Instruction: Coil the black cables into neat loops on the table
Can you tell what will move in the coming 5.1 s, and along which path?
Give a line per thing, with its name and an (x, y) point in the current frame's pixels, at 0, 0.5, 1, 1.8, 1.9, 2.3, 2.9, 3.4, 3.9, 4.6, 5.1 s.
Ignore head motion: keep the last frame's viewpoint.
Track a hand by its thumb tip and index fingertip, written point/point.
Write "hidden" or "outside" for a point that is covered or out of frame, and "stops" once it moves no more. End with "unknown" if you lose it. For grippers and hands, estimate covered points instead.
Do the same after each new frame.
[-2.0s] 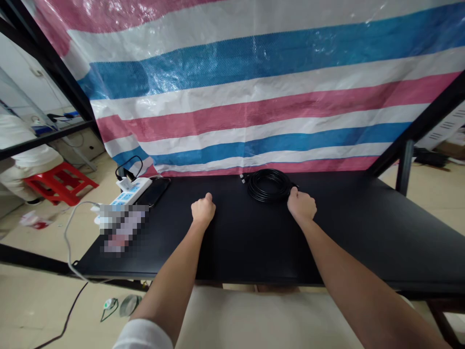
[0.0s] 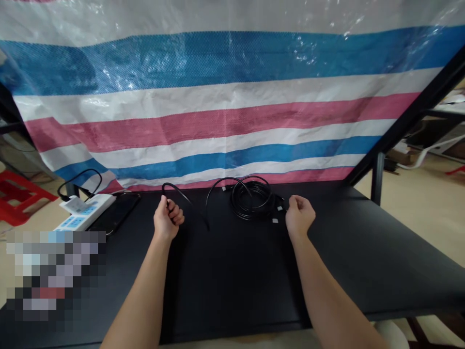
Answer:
black cable: (229, 189) (227, 187) (223, 194) (213, 199) (212, 199) (228, 192) (233, 198) (218, 208) (207, 220) (194, 225) (189, 209)
left hand: (163, 193)/(166, 210) (162, 192)/(168, 204) (155, 198)/(160, 206) (158, 203)/(161, 206) (160, 204)/(163, 206) (168, 201)/(170, 206) (192, 201)/(193, 205) (200, 202)/(193, 212) (192, 213)/(190, 207) (184, 216)/(175, 215) (199, 222)/(199, 219)
right hand: (292, 196)/(287, 197) (274, 202)/(270, 196) unknown

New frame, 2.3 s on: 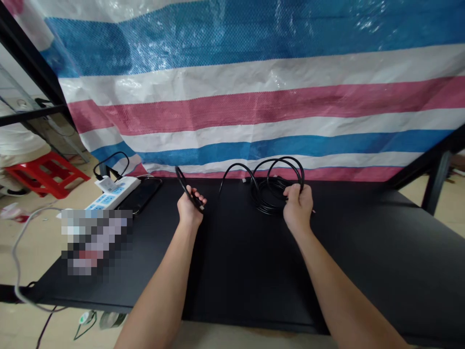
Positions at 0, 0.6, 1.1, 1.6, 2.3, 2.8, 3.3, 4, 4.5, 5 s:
black cable: (254, 181) (258, 188) (241, 197) (229, 208) (218, 211) (215, 196) stops
black cable: hidden hidden (278, 196) (278, 196) (278, 196) (278, 196) (274, 194) (280, 190) (258, 187) (246, 184)
left hand: (190, 186)/(192, 191) (214, 188)/(215, 192) (223, 190)/(215, 199) (212, 200)/(211, 194) (204, 202)/(196, 200) (220, 210)/(219, 207) (227, 218)/(225, 222) (246, 206)/(239, 191) (217, 189)/(215, 197) (186, 177)/(190, 194)
right hand: (288, 183)/(286, 191) (292, 181)/(285, 200) (265, 191)/(261, 203) (242, 212)/(245, 218) (207, 238)/(224, 203) (236, 211)/(234, 196) (292, 197)/(295, 199) (302, 197)/(303, 193) (314, 191)/(309, 194) (302, 199)/(300, 193)

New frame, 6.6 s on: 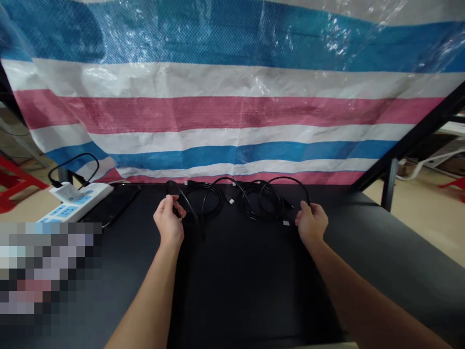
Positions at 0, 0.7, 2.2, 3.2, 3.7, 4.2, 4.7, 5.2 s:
black cable: (238, 193) (234, 192) (238, 188) (239, 204) (231, 204) (220, 202) (197, 199) (195, 202)
left hand: (170, 191)/(176, 200) (189, 195)/(196, 202) (186, 195)/(192, 203) (220, 210)/(216, 199) (207, 197)/(209, 201) (200, 198)/(194, 191) (186, 208)/(170, 194) (205, 223)/(213, 211)

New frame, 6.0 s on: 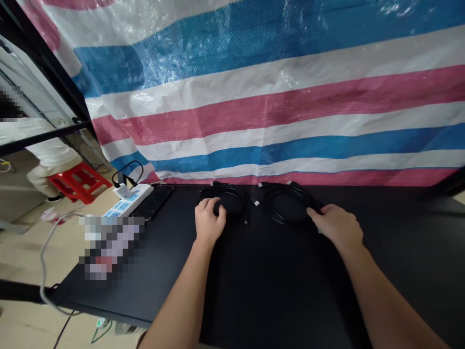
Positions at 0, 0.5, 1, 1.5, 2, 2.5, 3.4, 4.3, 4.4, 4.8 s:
black cable: (290, 204) (295, 202) (310, 195) (298, 198) (266, 196) (266, 211) (276, 215) (268, 190) (265, 188) (279, 181)
left hand: (221, 206)/(224, 201) (236, 218)/(245, 215) (242, 211)/(243, 203) (242, 203)/(239, 202) (202, 189)/(206, 210) (197, 196)/(199, 201) (194, 198)/(193, 200) (191, 192)/(190, 198) (193, 190)/(193, 197) (186, 193)/(187, 199)
right hand: (308, 209)/(315, 212) (311, 196)/(316, 202) (327, 198)/(320, 194) (334, 193)/(317, 195) (321, 206)/(315, 202) (328, 206)/(323, 207) (304, 221)/(308, 224) (307, 201)/(337, 193) (296, 202)/(326, 190) (364, 177)/(352, 196)

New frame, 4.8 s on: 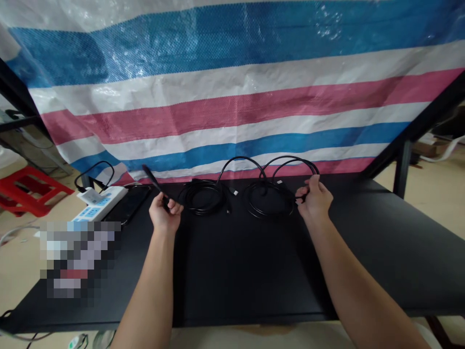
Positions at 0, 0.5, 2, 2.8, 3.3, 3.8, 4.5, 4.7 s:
black cable: (247, 174) (254, 181) (232, 192) (204, 197) stops
left hand: (165, 192)/(166, 198) (191, 187)/(187, 199) (206, 189)/(204, 191) (189, 198)/(181, 190) (188, 196)/(188, 192) (213, 205)/(215, 206) (163, 197)/(146, 199) (160, 199)/(140, 204)
right hand: (313, 168)/(307, 184) (258, 190)/(277, 188) (239, 183)/(246, 200) (215, 186)/(214, 184) (213, 194)/(211, 191) (245, 188)/(241, 184) (282, 191)/(277, 185) (280, 193)/(275, 186)

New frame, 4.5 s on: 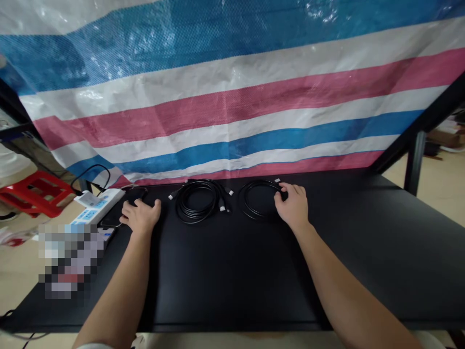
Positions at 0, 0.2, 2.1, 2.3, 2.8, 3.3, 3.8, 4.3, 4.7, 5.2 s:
right hand: (277, 191)/(273, 184) (275, 192)/(271, 185) (273, 193)/(270, 184) (272, 193)/(270, 185) (272, 193)/(269, 186) (271, 194)/(267, 187) (271, 194)/(268, 188) (272, 194)/(269, 189) (270, 194)/(267, 189) (268, 195)/(265, 191)

